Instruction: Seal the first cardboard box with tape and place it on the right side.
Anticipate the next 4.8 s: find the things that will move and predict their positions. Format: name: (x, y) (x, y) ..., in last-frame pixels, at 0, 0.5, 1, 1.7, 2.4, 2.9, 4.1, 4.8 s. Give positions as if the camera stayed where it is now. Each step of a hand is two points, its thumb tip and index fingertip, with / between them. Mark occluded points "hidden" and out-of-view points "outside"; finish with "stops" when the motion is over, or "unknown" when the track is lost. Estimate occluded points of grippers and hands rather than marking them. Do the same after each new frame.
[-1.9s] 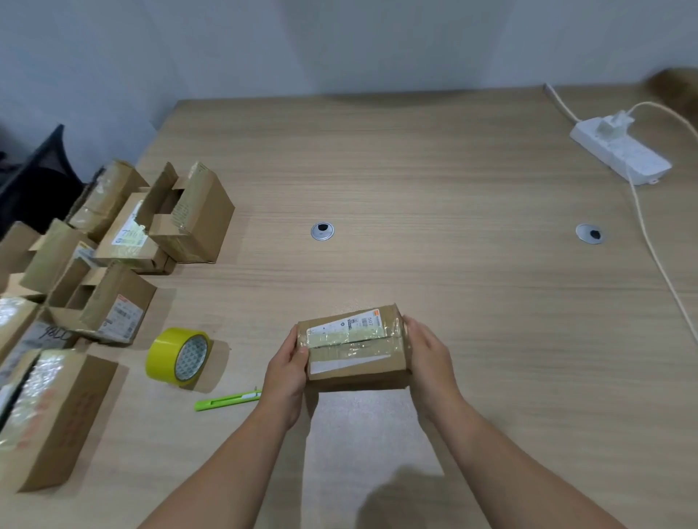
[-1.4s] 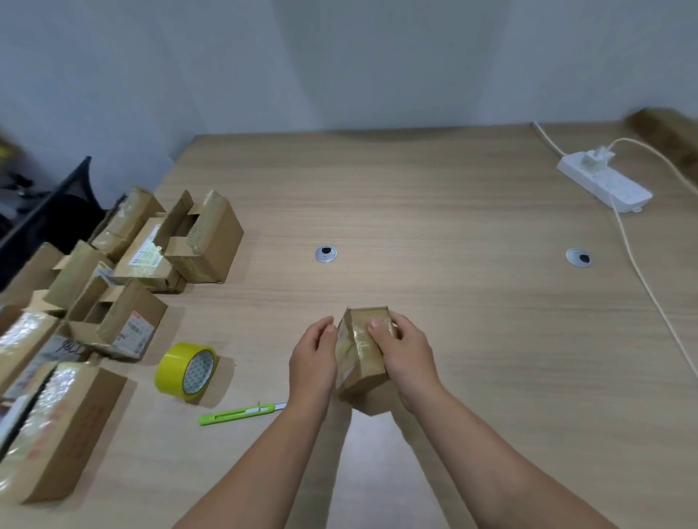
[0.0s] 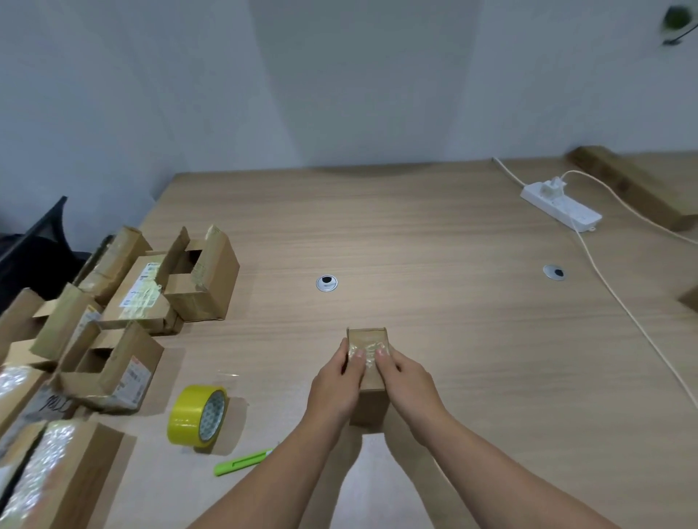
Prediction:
small taped cardboard box with white label: (369, 373) (362, 373) (376, 385) (365, 385) (366, 387) (366, 385) (364, 361) (348, 349)
left hand: (361, 349)/(358, 338) (333, 353)/(345, 335) (327, 376)/(341, 371) (350, 373)/(329, 377) (317, 376)/(332, 385) (347, 384)/(329, 370) (326, 377)/(323, 360) (342, 330)/(347, 322)
right hand: (381, 348)/(366, 357) (396, 346)/(382, 351) (400, 368)/(413, 375) (369, 366)/(411, 359) (405, 366)/(406, 362) (369, 383)/(400, 370) (401, 342)/(398, 342) (357, 327)/(344, 330)

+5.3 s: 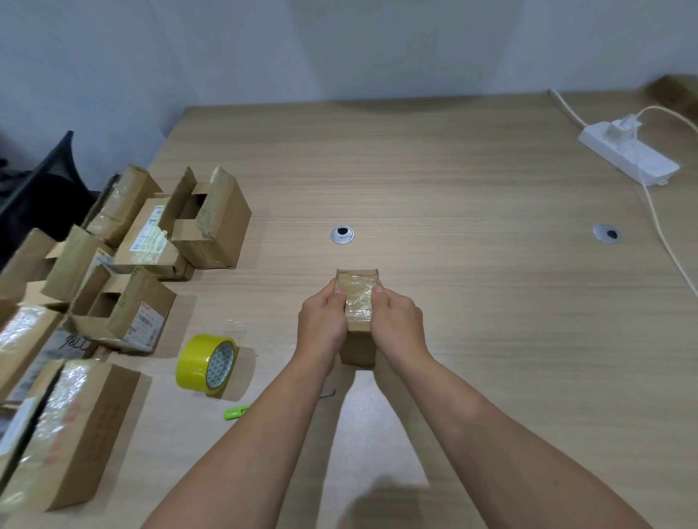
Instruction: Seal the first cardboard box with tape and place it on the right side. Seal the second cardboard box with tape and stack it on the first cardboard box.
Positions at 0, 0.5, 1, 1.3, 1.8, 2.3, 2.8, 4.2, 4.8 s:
small taped cardboard box with white label: (358, 312) (358, 312) (350, 312) (361, 330) (359, 343) (368, 338) (468, 307) (518, 201) (522, 200)
left hand: (339, 292)/(357, 283) (354, 303)/(355, 280) (315, 307)/(325, 289) (309, 325)/(316, 308) (322, 329)/(328, 336) (318, 324)/(330, 326) (441, 292)/(439, 291) (508, 186)/(488, 185) (492, 210)/(474, 207)
right hand: (382, 288)/(379, 313) (364, 301)/(368, 277) (386, 298)/(410, 285) (389, 322)/(402, 317) (392, 326)/(395, 321) (421, 330)/(414, 330) (537, 316)/(516, 308) (576, 201)/(567, 192) (562, 216)/(548, 213)

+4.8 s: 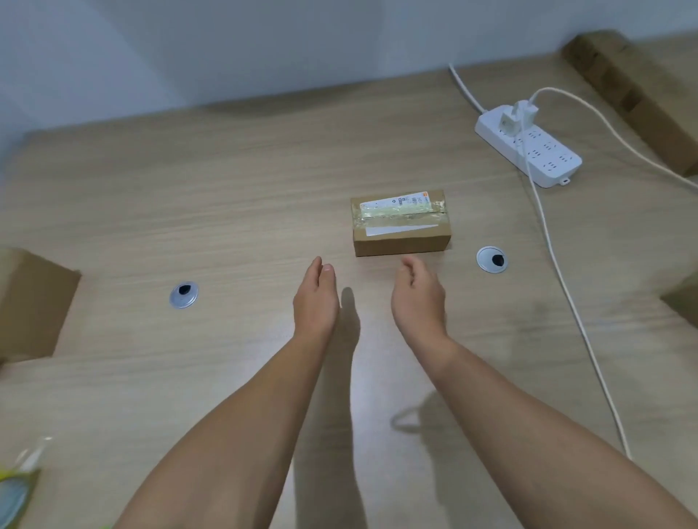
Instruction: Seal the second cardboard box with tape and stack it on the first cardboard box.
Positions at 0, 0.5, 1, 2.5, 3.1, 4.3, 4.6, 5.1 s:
narrow cardboard box with worn flaps: (33, 302) (33, 302) (33, 302) (47, 318) (173, 408) (180, 454) stops
yellow tape roll: (11, 498) (11, 498) (11, 498) (11, 498) (11, 498) (11, 498) (11, 498) outside
left hand: (324, 266)/(317, 255) (137, 428)/(138, 408) outside outside (76, 471)/(109, 458) (46, 492)/(62, 478) outside outside/(4, 471)
right hand: (408, 267)/(400, 258) (209, 414)/(199, 438) (41, 461)/(22, 488) (0, 355)/(11, 350) (175, 432)/(176, 451) (254, 528)/(243, 523) outside (56, 523)/outside

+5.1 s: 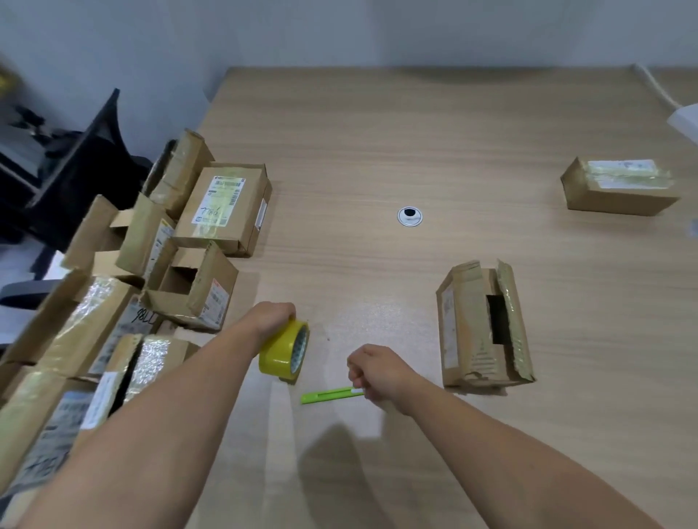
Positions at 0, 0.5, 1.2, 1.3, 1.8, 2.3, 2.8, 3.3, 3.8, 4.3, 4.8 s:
narrow cardboard box with worn flaps: (482, 326) (482, 326) (482, 326) (482, 326) (490, 338) (510, 339) (530, 343) (531, 347) (522, 352) (522, 352) (514, 351)
yellow tape roll: (285, 348) (278, 346) (373, 340) (385, 344) (452, 416) (451, 382) (536, 338) (551, 321) (546, 326) (562, 328) (570, 330)
left hand: (293, 314)/(290, 323) (291, 316)/(299, 318) (364, 287)/(370, 296) (375, 290)/(381, 299) (436, 347)/(440, 356) (453, 314)/(453, 323) (551, 308)/(558, 316) (567, 308)/(572, 316) (566, 313)/(547, 311) (569, 317)/(557, 307) (568, 310)/(570, 304)
right hand: (356, 364)/(353, 368) (310, 320)/(307, 328) (381, 269)/(373, 277) (400, 264)/(393, 281) (484, 278)/(475, 269) (561, 293)/(560, 285) (568, 320)/(567, 311) (597, 318)/(561, 312) (579, 318)/(561, 321) (576, 323)/(574, 337) (577, 327)/(561, 321)

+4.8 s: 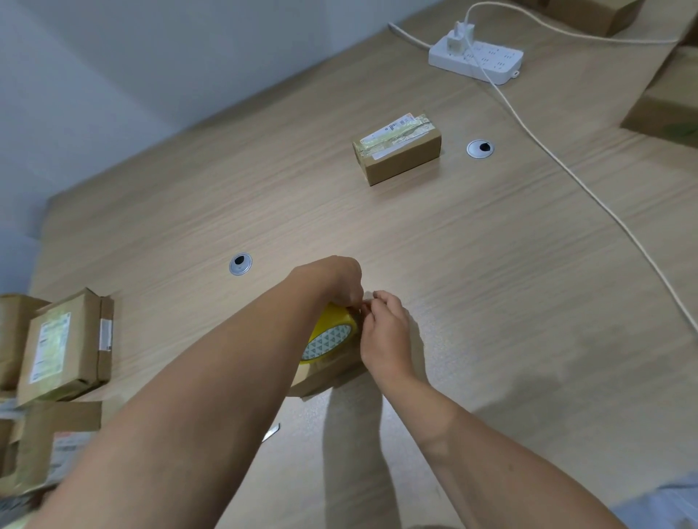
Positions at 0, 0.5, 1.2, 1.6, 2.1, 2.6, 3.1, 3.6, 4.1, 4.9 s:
narrow cardboard box with worn flaps: (333, 357) (332, 358) (306, 353) (299, 355) (298, 354) (297, 346) (297, 347) (296, 349) (294, 347) (290, 349)
yellow tape roll: (327, 333) (329, 334) (307, 329) (297, 329) (290, 322) (260, 340) (266, 348) (252, 353) (234, 363) (210, 379)
left hand: (354, 299)/(345, 297) (348, 305)/(343, 299) (347, 282)/(324, 297) (294, 318)/(285, 329) (290, 305)/(284, 321) (272, 315)/(252, 334) (292, 312)/(262, 331) (262, 334)/(257, 344) (271, 337)/(240, 347) (231, 346)/(203, 368)
right hand: (372, 309)/(366, 305) (355, 319)/(354, 322) (356, 326)/(352, 325) (343, 318)/(328, 288) (322, 299)/(309, 283) (327, 298)/(314, 284) (320, 290)/(315, 283) (311, 297)/(305, 294) (308, 297)/(306, 298) (313, 295)/(307, 300)

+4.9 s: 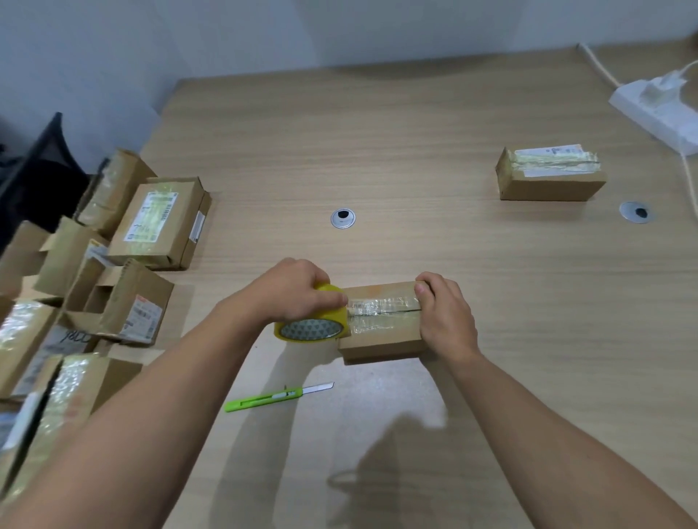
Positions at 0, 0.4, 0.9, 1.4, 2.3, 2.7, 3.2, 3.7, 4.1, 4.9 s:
narrow cardboard box with worn flaps: (383, 322) (379, 320) (383, 318) (369, 309) (417, 326) (412, 325) (412, 316) (403, 323) (401, 324) (401, 313)
yellow tape roll: (312, 316) (291, 327) (310, 322) (312, 286) (446, 290) (433, 287) (381, 285) (393, 285) (381, 286) (324, 298)
left hand: (341, 295)/(310, 303) (330, 308)/(302, 316) (334, 311)/(309, 323) (315, 273)/(300, 284) (462, 274)/(433, 284) (460, 272)/(422, 279) (421, 273)/(382, 276) (426, 253)/(413, 261) (398, 264)/(358, 286) (355, 276)/(327, 294)
right hand: (427, 282)/(415, 284) (427, 281)/(415, 280) (432, 286)/(420, 284) (429, 299)/(414, 294) (451, 283)/(438, 262) (451, 282)/(437, 261) (449, 275)/(449, 252) (430, 269)/(427, 253) (421, 266)/(414, 270) (424, 264)/(415, 272)

